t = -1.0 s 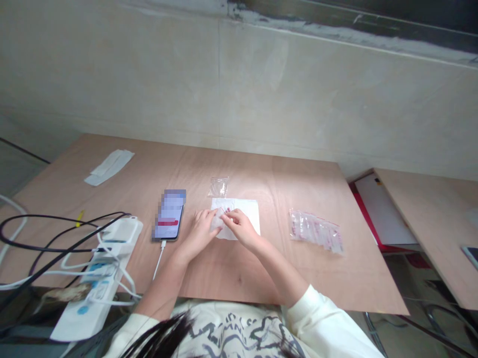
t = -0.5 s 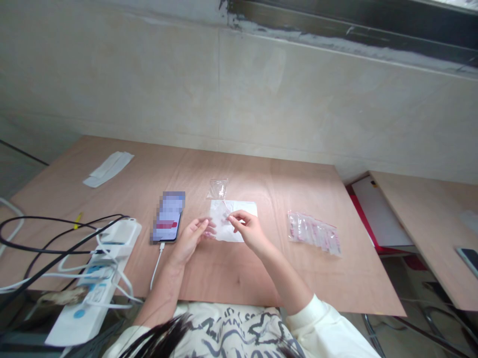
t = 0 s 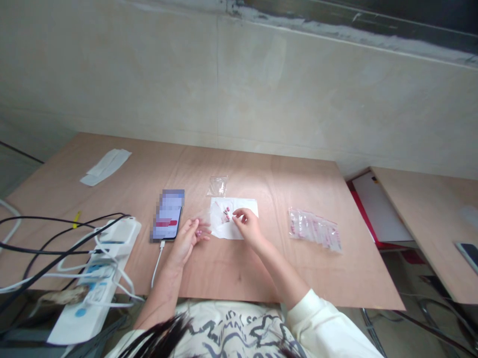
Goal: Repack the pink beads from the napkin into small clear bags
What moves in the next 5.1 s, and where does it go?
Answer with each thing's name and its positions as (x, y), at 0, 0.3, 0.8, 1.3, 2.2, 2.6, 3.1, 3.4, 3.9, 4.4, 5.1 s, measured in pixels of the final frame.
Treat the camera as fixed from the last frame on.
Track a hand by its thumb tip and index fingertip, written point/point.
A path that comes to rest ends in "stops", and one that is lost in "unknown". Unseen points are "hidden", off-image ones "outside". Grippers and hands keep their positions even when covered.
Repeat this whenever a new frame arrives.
small clear zip bag: (204, 228) (200, 227) (203, 227) (204, 228) (203, 228) (203, 225) (208, 230) (212, 226) (215, 225) (205, 229) (213, 230)
left hand: (201, 222)/(202, 220) (197, 221)/(197, 219) (201, 222)/(202, 220) (203, 222)/(204, 221) (202, 223)/(203, 221) (201, 219)/(203, 216) (204, 226)/(208, 223) (207, 224)/(212, 220) (210, 222)/(213, 219) (201, 226)/(204, 222) (208, 226)/(211, 223)
right hand: (233, 217)/(232, 215) (229, 218)/(228, 218) (232, 218)/(230, 220) (232, 218)/(230, 219) (232, 220)/(231, 219) (230, 223)/(228, 223) (239, 219)/(239, 219) (236, 216)/(235, 215) (232, 218)/(232, 217) (232, 221)/(231, 219) (227, 222)/(226, 222)

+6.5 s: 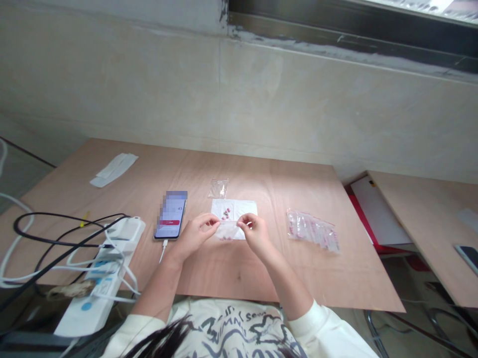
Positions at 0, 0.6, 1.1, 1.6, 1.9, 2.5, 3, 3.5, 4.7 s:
small clear zip bag: (228, 229) (225, 227) (226, 229) (228, 229) (228, 228) (222, 221) (277, 215) (334, 231) (335, 239)
small clear zip bag: (219, 189) (219, 189) (219, 189) (219, 189) (219, 189) (219, 189) (219, 189) (219, 189) (233, 230)
left hand: (219, 224)/(221, 225) (224, 221)/(225, 226) (221, 225)/(221, 228) (229, 226)/(227, 233) (223, 223)/(226, 228) (211, 211)/(217, 214) (210, 221)/(215, 224) (207, 218)/(211, 214) (230, 232)/(238, 230)
right hand: (238, 222)/(239, 226) (228, 224)/(229, 226) (232, 226)/(236, 228) (231, 223)/(233, 225) (233, 221)/(234, 226) (232, 223)/(228, 229) (283, 217)/(281, 219) (326, 226)/(332, 221) (236, 231)/(228, 223)

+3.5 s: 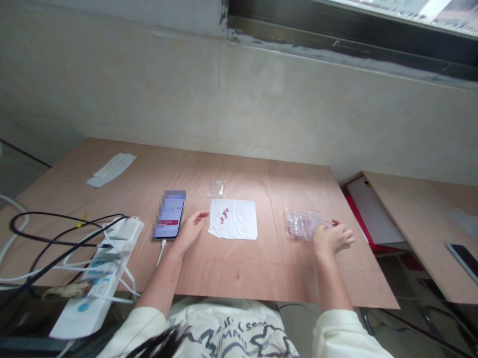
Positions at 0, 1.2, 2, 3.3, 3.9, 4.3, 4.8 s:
small clear zip bag: (217, 188) (232, 229) (226, 245) (222, 244) (220, 235) (212, 222) (215, 220)
left hand: (207, 218)/(210, 214) (229, 231)/(237, 229) (228, 244)/(224, 252) (219, 245)/(228, 229) (222, 247)/(224, 220) (218, 232)/(216, 212) (220, 229)/(216, 213)
right hand: (323, 225)/(329, 220) (235, 230)/(227, 223) (229, 241)/(229, 247) (228, 250)/(231, 255) (229, 224)/(228, 233) (228, 211)/(228, 211) (230, 212)/(228, 213)

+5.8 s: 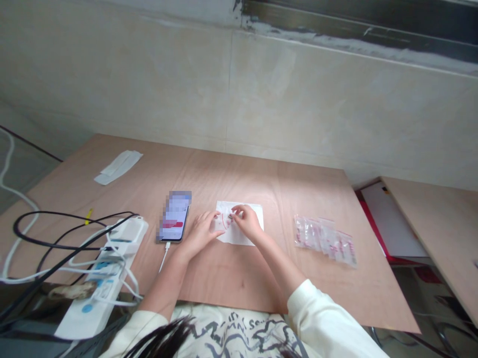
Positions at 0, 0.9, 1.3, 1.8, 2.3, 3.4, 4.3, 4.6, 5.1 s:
right hand: (233, 216)/(229, 213) (234, 222)/(233, 222) (230, 221)/(228, 218) (234, 220)/(231, 219) (233, 216)/(229, 216) (232, 224)/(228, 225) (230, 224)/(228, 224) (231, 226)/(228, 228) (234, 225)/(229, 222)

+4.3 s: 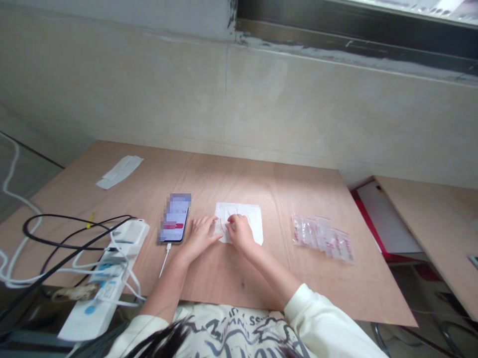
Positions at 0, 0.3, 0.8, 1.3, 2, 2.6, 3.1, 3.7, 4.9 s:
small clear zip bag: (218, 228) (217, 227) (217, 228) (214, 227) (211, 228) (229, 229) (244, 241) (243, 240) (253, 254)
left hand: (221, 235)/(218, 220) (220, 234)/(218, 220) (220, 236)/(218, 221) (217, 234)/(216, 220) (216, 234)/(214, 219) (234, 234)/(226, 217) (237, 231)/(236, 230) (238, 234)/(238, 235) (236, 231)/(239, 224)
right hand: (230, 224)/(228, 224) (231, 226)/(228, 228) (234, 225)/(229, 222) (228, 221)/(224, 224) (224, 228)/(221, 231) (237, 230)/(234, 229) (256, 233)/(257, 236) (247, 233)/(250, 235) (256, 239)/(255, 242)

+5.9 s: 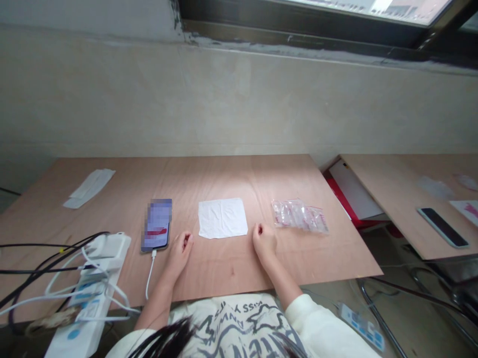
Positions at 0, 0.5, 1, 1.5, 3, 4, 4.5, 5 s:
small clear zip bag: (317, 221) (317, 221) (317, 221) (317, 221) (317, 221) (317, 221) (316, 216) (225, 243)
left hand: (193, 237)/(193, 237) (195, 239)/(196, 238) (194, 239)/(195, 239) (194, 239)/(195, 239) (194, 239)/(195, 239) (194, 239)/(195, 239) (193, 237)/(194, 235) (219, 241)/(219, 244)
right hand: (258, 224)/(256, 233) (253, 225)/(253, 234) (254, 225)/(254, 234) (254, 225)/(254, 233) (255, 225)/(254, 233) (277, 216)/(278, 220) (308, 213)/(307, 210) (231, 236)/(233, 230)

